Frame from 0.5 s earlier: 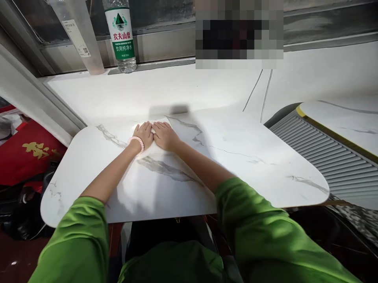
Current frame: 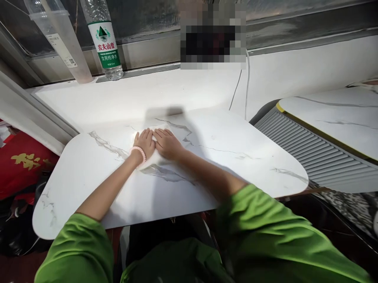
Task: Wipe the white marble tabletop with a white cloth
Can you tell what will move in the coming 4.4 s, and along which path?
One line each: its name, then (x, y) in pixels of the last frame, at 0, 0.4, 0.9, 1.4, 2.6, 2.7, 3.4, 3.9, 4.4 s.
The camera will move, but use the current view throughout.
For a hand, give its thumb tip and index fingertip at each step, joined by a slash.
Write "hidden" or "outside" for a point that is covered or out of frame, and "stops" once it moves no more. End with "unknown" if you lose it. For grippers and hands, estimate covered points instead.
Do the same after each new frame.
white cloth: (152, 146) (188, 186) (174, 132) (188, 152) (213, 120) (213, 120) (209, 176) (190, 140) (183, 128)
left hand: (151, 141)/(152, 132) (189, 178)/(187, 159) (173, 128)/(173, 120) (190, 144)/(185, 133) (217, 112)/(213, 107) (216, 113)/(213, 107) (216, 169)/(211, 153) (190, 133)/(189, 124) (183, 122)/(182, 115)
right hand: (155, 142)/(152, 133) (194, 181)/(187, 163) (177, 128)/(172, 122) (193, 145)/(185, 135) (220, 114)/(214, 107) (219, 115)/(215, 107) (219, 170)/(213, 154) (195, 133)/(189, 126) (187, 123)/(182, 116)

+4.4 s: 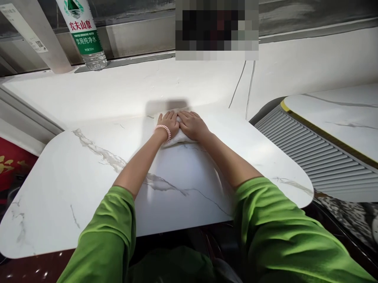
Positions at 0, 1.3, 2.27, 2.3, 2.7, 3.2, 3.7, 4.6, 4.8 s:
white cloth: (177, 128) (150, 131) (141, 178) (139, 175) (124, 134) (123, 158) (111, 196) (100, 156) (79, 188)
left hand: (176, 121)/(176, 114) (145, 127)/(148, 119) (137, 174)/(141, 159) (135, 170)/(139, 155) (120, 132)/(124, 124) (119, 155)/(122, 144) (106, 188)/(111, 170) (93, 155)/(98, 144) (73, 187)/(80, 170)
right hand: (180, 122)/(176, 114) (150, 127)/(148, 120) (142, 176)/(141, 159) (140, 172)/(138, 156) (125, 132)/(123, 126) (123, 156)/(122, 144) (111, 191)/(108, 172) (97, 155)/(96, 145) (76, 189)/(77, 171)

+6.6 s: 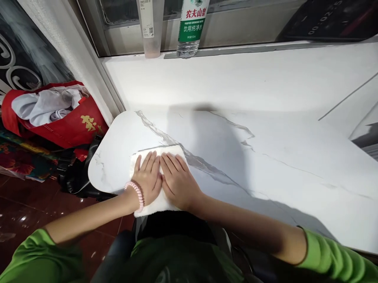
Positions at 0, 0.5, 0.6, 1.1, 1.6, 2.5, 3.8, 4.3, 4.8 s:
white cloth: (159, 179) (170, 134) (174, 125) (186, 132) (216, 182) (226, 141) (245, 133) (346, 199) (321, 149)
left hand: (158, 171)/(159, 156) (169, 130)/(170, 122) (172, 123)/(174, 116) (185, 128)/(187, 120) (217, 175)/(219, 159) (227, 133)/(227, 123) (251, 127)/(249, 118) (361, 195)/(347, 170) (329, 142)/(324, 131)
right hand: (161, 174)/(158, 157) (174, 132)/(170, 124) (178, 124)/(173, 117) (190, 129)/(186, 121) (224, 179)/(218, 160) (233, 136)/(227, 125) (257, 129)/(249, 119) (370, 196)/(345, 172) (338, 144)/(318, 130)

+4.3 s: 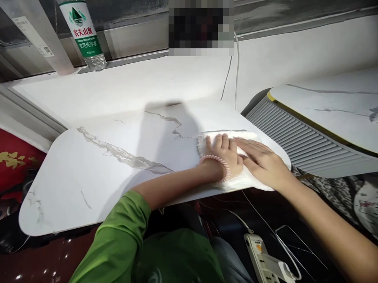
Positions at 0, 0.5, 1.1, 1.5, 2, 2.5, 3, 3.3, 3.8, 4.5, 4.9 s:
white cloth: (233, 160) (219, 126) (208, 122) (202, 147) (194, 145) (183, 119) (183, 144) (179, 178) (163, 128) (162, 142) (160, 185)
left hand: (237, 154)/(230, 139) (219, 121)/(217, 113) (208, 116)/(206, 110) (204, 142)/(202, 132) (197, 140)/(194, 130) (183, 113)/(183, 107) (183, 140)/(181, 130) (180, 172)/(178, 156) (161, 124)/(162, 116) (159, 137)/(161, 128) (158, 179)/(159, 162)
right hand: (239, 153)/(228, 141) (224, 121)/(214, 114) (213, 118)/(205, 110) (206, 145)/(199, 133) (199, 142)/(191, 131) (186, 114)/(179, 109) (186, 141)/(180, 130) (183, 175)/(177, 157) (165, 124)/(162, 117) (163, 138)/(162, 128) (161, 182)/(157, 162)

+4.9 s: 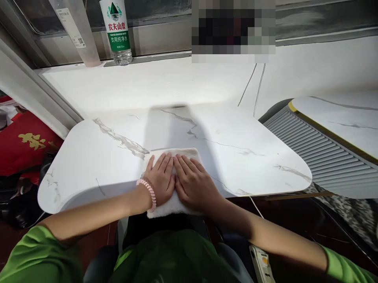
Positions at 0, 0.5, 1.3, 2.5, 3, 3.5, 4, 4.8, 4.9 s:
white cloth: (173, 181) (154, 125) (144, 176) (125, 157) (111, 157) (117, 131) (92, 164) (93, 142) (99, 135)
left hand: (172, 175)/(173, 158) (151, 123)/(154, 115) (143, 170)/(143, 155) (121, 155)/(123, 143) (105, 156)/(109, 144) (111, 127)/(116, 120) (85, 164)/(91, 150) (89, 139)/(94, 130) (95, 133)/(99, 124)
right hand: (175, 177)/(172, 158) (154, 124)/(155, 115) (145, 171)/(142, 154) (125, 155)/(125, 142) (109, 157)/(109, 144) (114, 128)/(116, 121) (89, 164)/(91, 149) (90, 140)/(93, 130) (96, 133)/(99, 124)

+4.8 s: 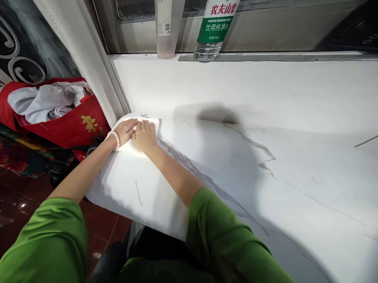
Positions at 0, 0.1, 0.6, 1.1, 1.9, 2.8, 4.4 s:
white cloth: (136, 134) (143, 129) (151, 131) (166, 194) (191, 130) (217, 190) (230, 152)
left hand: (133, 131)/(139, 122) (140, 125)/(145, 117) (147, 128)/(153, 120) (165, 187)/(168, 168) (190, 126)/(192, 118) (219, 186)/(219, 167) unknown
right hand: (135, 133)/(140, 122) (142, 127)/(146, 117) (151, 130)/(153, 120) (169, 192)/(167, 169) (195, 128)/(191, 119) (226, 190)/(219, 168) (236, 149)/(228, 136)

